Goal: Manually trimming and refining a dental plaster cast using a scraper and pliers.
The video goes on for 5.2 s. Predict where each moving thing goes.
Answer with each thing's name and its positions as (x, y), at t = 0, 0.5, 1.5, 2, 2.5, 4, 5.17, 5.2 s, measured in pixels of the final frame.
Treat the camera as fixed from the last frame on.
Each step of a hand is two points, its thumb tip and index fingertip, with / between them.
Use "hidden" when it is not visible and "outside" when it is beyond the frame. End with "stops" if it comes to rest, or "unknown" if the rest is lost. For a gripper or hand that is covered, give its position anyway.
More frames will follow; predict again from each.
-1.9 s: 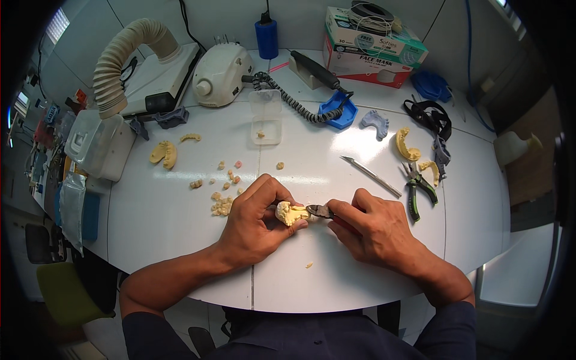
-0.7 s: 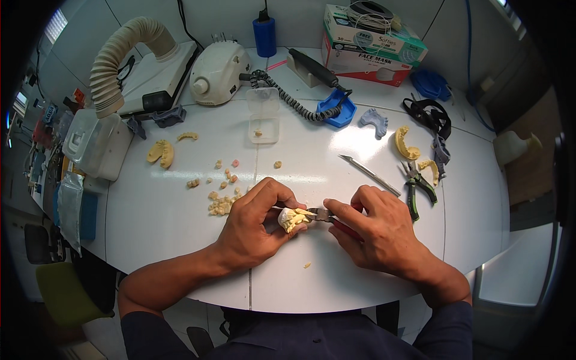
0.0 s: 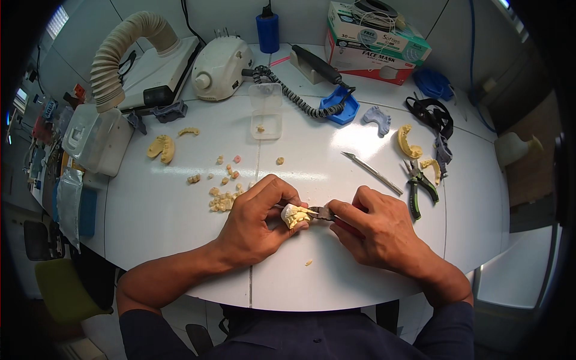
yellow dental plaster cast: (295, 216) (294, 208) (293, 199) (294, 199) (302, 193) (304, 203) (298, 198) (298, 198)
red-handled cutting pliers: (333, 217) (335, 213) (340, 206) (339, 206) (344, 210) (345, 212) (343, 201) (343, 201)
left hand: (306, 226)/(299, 203) (306, 222)/(292, 198) (299, 218)/(288, 181) (299, 219)/(295, 174) (287, 209)/(304, 171) (307, 243)/(310, 179) (306, 236)/(305, 170) (306, 235)/(305, 170)
right hand: (336, 230)/(333, 209) (338, 226)/(335, 208) (338, 219)/(336, 194) (339, 218)/(340, 194) (344, 219)/(341, 195) (340, 227)/(346, 207) (342, 215)/(349, 194) (342, 216)/(349, 195)

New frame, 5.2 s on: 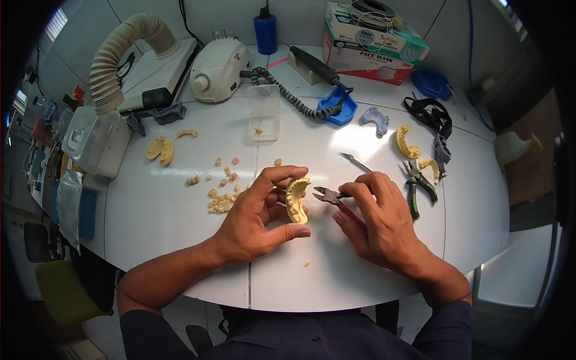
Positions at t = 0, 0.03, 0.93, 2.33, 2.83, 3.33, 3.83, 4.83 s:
yellow dental plaster cast: (296, 199) (296, 199) (299, 210) (308, 204) (306, 213) (306, 223) stops
red-handled cutting pliers: (341, 202) (342, 202) (332, 221) (340, 216) (337, 220) (332, 228) stops
left hand: (304, 237)/(303, 171) (304, 236)/(303, 171) (305, 238)/(316, 188) (300, 230)/(314, 174) (300, 241)/(320, 190) (299, 253)/(323, 201) stops
right hand: (341, 216)/(347, 195) (340, 217)/(347, 195) (331, 235)/(335, 216) (342, 227)/(342, 206) (343, 226)/(341, 212) (345, 229)/(335, 220) (344, 231)/(335, 226) (344, 230)/(339, 231)

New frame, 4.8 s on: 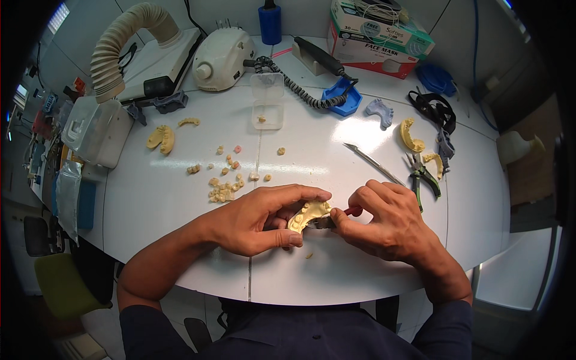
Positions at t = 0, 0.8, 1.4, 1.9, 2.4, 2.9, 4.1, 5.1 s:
yellow dental plaster cast: (309, 214) (306, 202) (304, 202) (307, 201) (309, 212) (309, 216) (308, 222) (306, 204)
red-handled cutting pliers: (336, 220) (341, 209) (337, 211) (339, 213) (336, 217) (333, 222) (333, 225) (340, 212)
left hand: (299, 245)/(325, 196) (300, 236)/(318, 179) (301, 235)/(316, 179) (301, 237)/(313, 177) (297, 247)/(323, 190) (297, 250)/(328, 194) (296, 250)/(328, 200) (298, 241)/(320, 184)
right hand: (347, 222)/(341, 222) (352, 210)/(346, 201) (350, 214)/(342, 205) (351, 214)/(344, 203) (344, 219)/(338, 211) (345, 223)/(339, 218) (346, 224)/(338, 225) (354, 208)/(347, 205)

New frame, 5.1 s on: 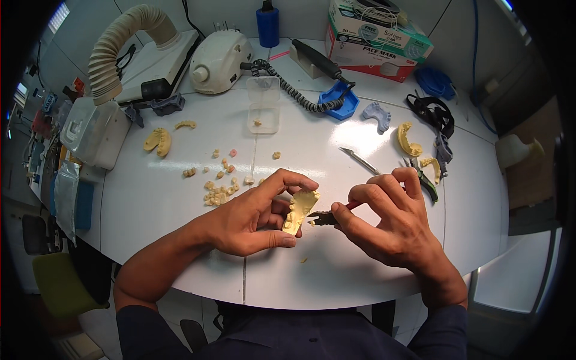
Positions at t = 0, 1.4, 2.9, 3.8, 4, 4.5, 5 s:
yellow dental plaster cast: (301, 209) (290, 213) (282, 228) (276, 194) (275, 188) (273, 172) (253, 150)
red-handled cutting pliers: (335, 217) (332, 218) (323, 224) (341, 199) (340, 201) (341, 199) (345, 190)
left hand: (293, 246)/(315, 189) (304, 231)/(289, 203) (294, 231)/(278, 238) (288, 223)/(270, 169) (282, 218)/(273, 158) (262, 201)/(276, 140) (216, 163)/(268, 118)
right hand: (349, 213)/(342, 210) (329, 232)/(334, 208) (321, 239)/(325, 215) (343, 212)/(344, 187) (340, 213)/(343, 193) (340, 210)/(340, 188) (344, 203)/(346, 182)

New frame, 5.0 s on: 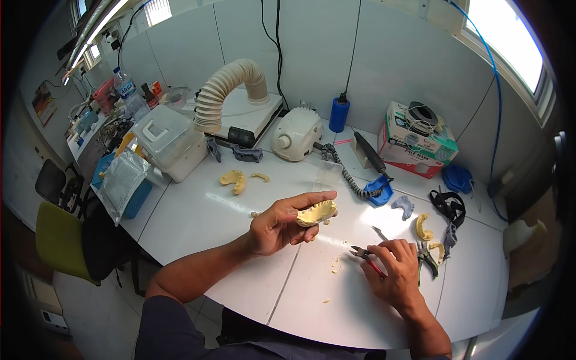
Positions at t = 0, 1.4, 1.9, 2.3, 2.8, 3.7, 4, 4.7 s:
yellow dental plaster cast: (316, 213) (321, 226) (326, 237) (327, 238) (327, 237) (328, 237) (329, 237) (320, 243)
red-handled cutting pliers: (368, 257) (416, 230) (406, 233) (399, 236) (399, 233) stops
metal scalpel scraper: (382, 236) (382, 236) (382, 236) (382, 236) (382, 236) (390, 244) (392, 240) (361, 264)
left hand: (293, 215)/(330, 193) (323, 251)/(329, 205) (325, 262)/(335, 216) (325, 262)/(338, 220) (325, 261)/(336, 217) (322, 258)/(338, 213) (322, 256)/(338, 213) (321, 268)/(338, 224)
right hand: (364, 267)/(371, 251) (407, 237)/(414, 223) (400, 239)/(405, 228) (391, 245)/(395, 228) (385, 247)/(389, 232) (391, 248)/(392, 244) (394, 245)/(396, 241) (354, 276)/(360, 263)

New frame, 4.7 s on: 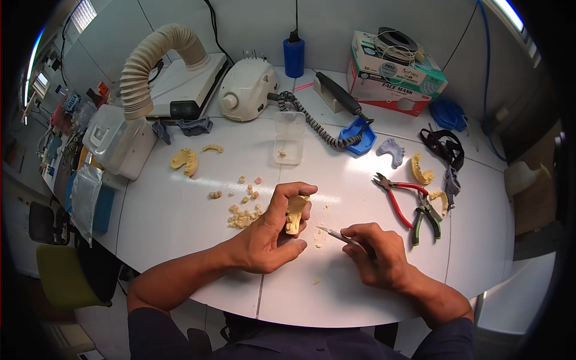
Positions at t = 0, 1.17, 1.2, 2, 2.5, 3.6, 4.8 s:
yellow dental plaster cast: (295, 214) (304, 224) (304, 224) (304, 225) (305, 226) (309, 223) (310, 226)
metal scalpel scraper: (346, 239) (330, 240) stops
left hand: (303, 244)/(312, 187) (310, 251)/(320, 198) (310, 250)/(320, 199) (312, 250)/(319, 200) (312, 251)/(320, 200) (316, 239)/(321, 201) (320, 244)/(325, 204)
right hand: (345, 246)/(349, 230) (336, 258)/(329, 243) (336, 258)/(329, 243) (337, 258)/(331, 244) (337, 258)/(331, 245) (339, 248)/(334, 230) (341, 249)/(334, 232)

